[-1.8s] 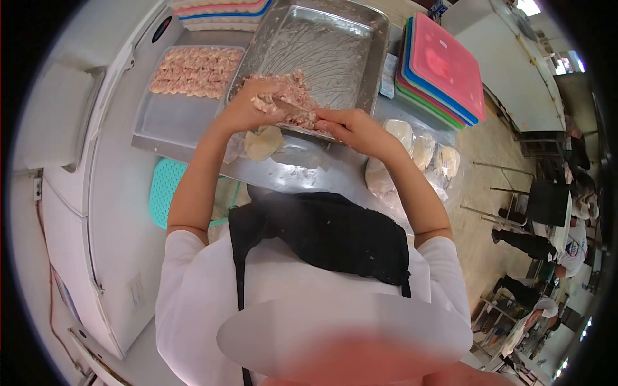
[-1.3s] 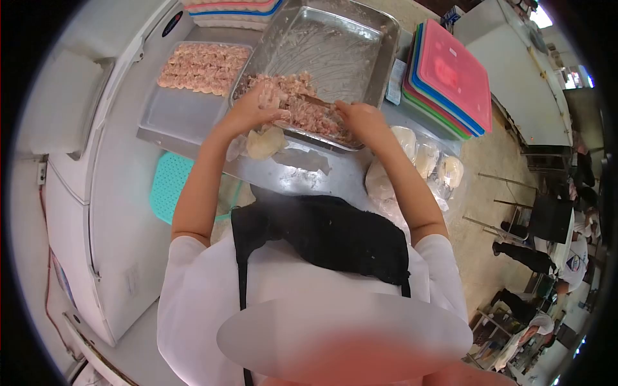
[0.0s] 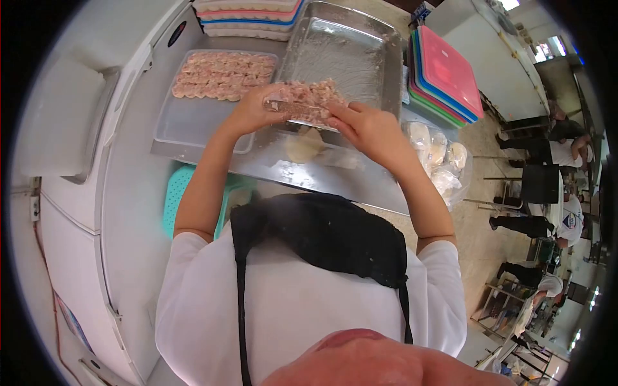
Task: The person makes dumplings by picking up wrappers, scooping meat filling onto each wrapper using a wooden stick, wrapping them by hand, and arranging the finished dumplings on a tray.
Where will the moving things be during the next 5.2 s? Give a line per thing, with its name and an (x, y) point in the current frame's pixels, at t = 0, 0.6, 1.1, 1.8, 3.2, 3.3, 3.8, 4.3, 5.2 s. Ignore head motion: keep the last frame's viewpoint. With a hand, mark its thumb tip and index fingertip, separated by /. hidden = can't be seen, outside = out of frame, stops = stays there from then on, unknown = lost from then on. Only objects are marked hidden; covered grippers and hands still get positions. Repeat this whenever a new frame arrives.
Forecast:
wooden stick: (301, 109) (240, 108) (302, 120) (306, 135) (335, 116) (345, 116) (357, 120) hidden hidden
meat dumpling in round wrapper: (275, 102) (182, 108) (234, 111) (253, 106) stops
left hand: (291, 117)/(288, 97) (190, 120)/(188, 104) (233, 122)/(232, 96) (245, 113)/(246, 95) (236, 109)/(243, 95) (248, 114)/(253, 104) (307, 147)/(310, 143) (321, 144)/(315, 140) (303, 140)/(301, 136)
right hand: (336, 123)/(333, 109) (257, 121)/(260, 110) (304, 138)/(310, 131) (307, 158)/(313, 152) (340, 131)/(345, 118) (364, 129)/(371, 129) (375, 121)/(377, 122) (354, 124)/(358, 125) (330, 122)/(339, 124)

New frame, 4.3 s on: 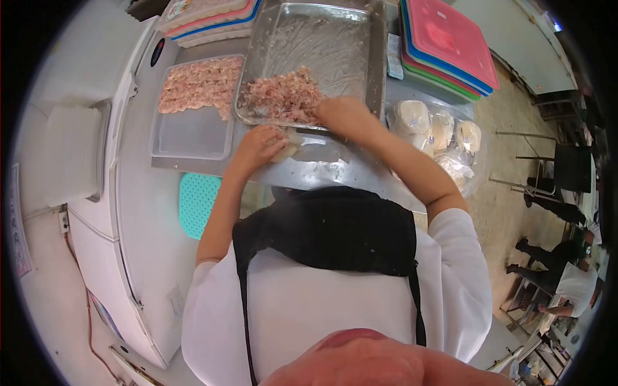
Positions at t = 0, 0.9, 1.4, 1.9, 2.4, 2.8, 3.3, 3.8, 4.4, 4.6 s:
wooden stick: hidden hidden (274, 80) (275, 91) (303, 96) (302, 89) (307, 104) (274, 100) (276, 128) (290, 137)
meat dumpling in round wrapper: (287, 145) (268, 143) (253, 80) (252, 92) (272, 94) (274, 96) (269, 108) (238, 113) (193, 124) (203, 118)
left hand: (285, 143)/(281, 139) (265, 142)/(266, 138) (228, 63)/(255, 56) (217, 71)/(256, 67) (292, 106)/(283, 67) (288, 105)/(283, 90) (288, 117)/(283, 95) (255, 127)/(251, 110) (198, 134)/(195, 112) (207, 128)/(202, 105)
right hand: (324, 114)/(332, 115) (295, 117)/(308, 117) (284, 98)/(284, 98) (311, 109)/(314, 97) (335, 107)/(329, 101) (337, 96)/(331, 85) (344, 112)/(338, 101) (315, 111)/(313, 93) (278, 144)/(280, 132) (291, 156)/(294, 146)

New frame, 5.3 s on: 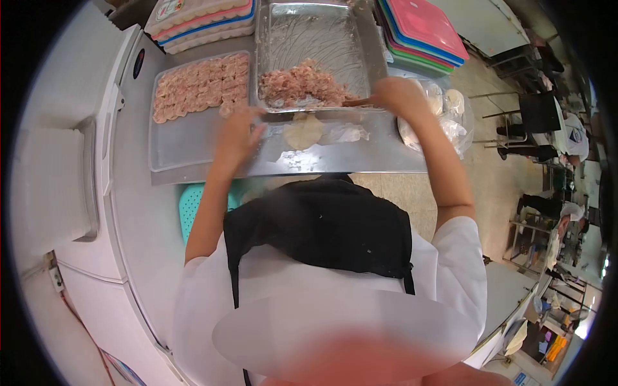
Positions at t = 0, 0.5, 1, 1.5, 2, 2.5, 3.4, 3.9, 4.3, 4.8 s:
wooden stick: (355, 101) (350, 96) (334, 96) (317, 96) (300, 98) (318, 76) (350, 62) (337, 64) (350, 62) (341, 76)
meat dumpling in round wrapper: hidden (312, 131) (288, 122) (246, 78) (242, 75) (275, 68) (315, 58) (295, 76) (308, 72) (304, 78)
left hand: (263, 131)/(259, 113) (308, 133)/(307, 128) (271, 114)/(275, 110) (232, 76)/(234, 73) (234, 75)/(235, 69) (241, 59)/(271, 47) (333, 68)/(316, 35) (315, 83)/(303, 72) (326, 79)/(300, 48) (320, 87)/(304, 66)
right hand: (371, 93)/(384, 96) (363, 92)/(364, 92) (348, 102)/(348, 102) (340, 109)/(341, 111) (312, 98)/(319, 102) (343, 85)/(341, 78) (377, 73)/(367, 78) (368, 72)/(361, 65) (379, 73)/(371, 69) (378, 82)/(369, 69)

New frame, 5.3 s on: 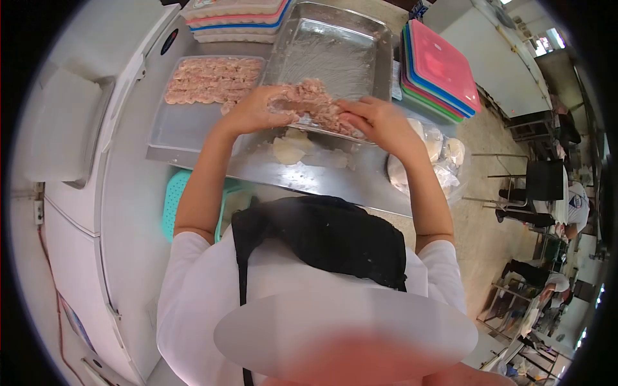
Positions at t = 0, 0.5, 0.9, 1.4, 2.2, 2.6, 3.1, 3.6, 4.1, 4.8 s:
wooden stick: (304, 106) (208, 108) (266, 121) (320, 140) (349, 119) (356, 112) (325, 114) (297, 118) (316, 84) (281, 98)
meat dumpling in round wrapper: (281, 104) (197, 106) (189, 112) (217, 106) stops
meat dumpling in round wrapper: hidden hidden hidden hidden (297, 145) (290, 145) (298, 145) (290, 142) (291, 75) (273, 88)
left hand: (294, 120)/(296, 100) (209, 124)/(213, 99) (190, 125)/(187, 105) (220, 112)/(212, 91) (293, 157)/(293, 147) (284, 135)/(282, 134) (294, 142)/(293, 136) (285, 139)/(288, 138) (268, 57)/(290, 56) (249, 69)/(274, 70)
right hand: (345, 119)/(342, 106) (242, 126)/(246, 109) (278, 139)/(284, 130) (325, 157)/(327, 151) (364, 118)/(370, 119) (375, 115)/(377, 115) (337, 130)/(344, 133) (306, 122)/(314, 125) (322, 98)/(318, 105) (313, 113)/(314, 105)

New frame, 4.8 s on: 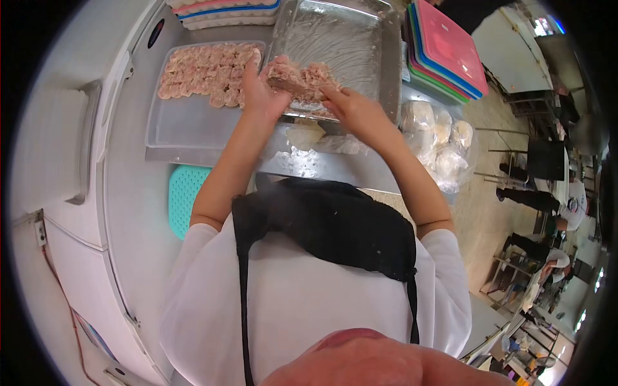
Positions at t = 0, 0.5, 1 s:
wooden stick: (294, 88) (317, 81) (304, 75)
left hand: (253, 57)/(280, 56) (301, 91)/(299, 54) (298, 88)/(297, 78)
right hand: (330, 104)/(329, 94) (346, 99)/(340, 106) (339, 98)/(337, 85)

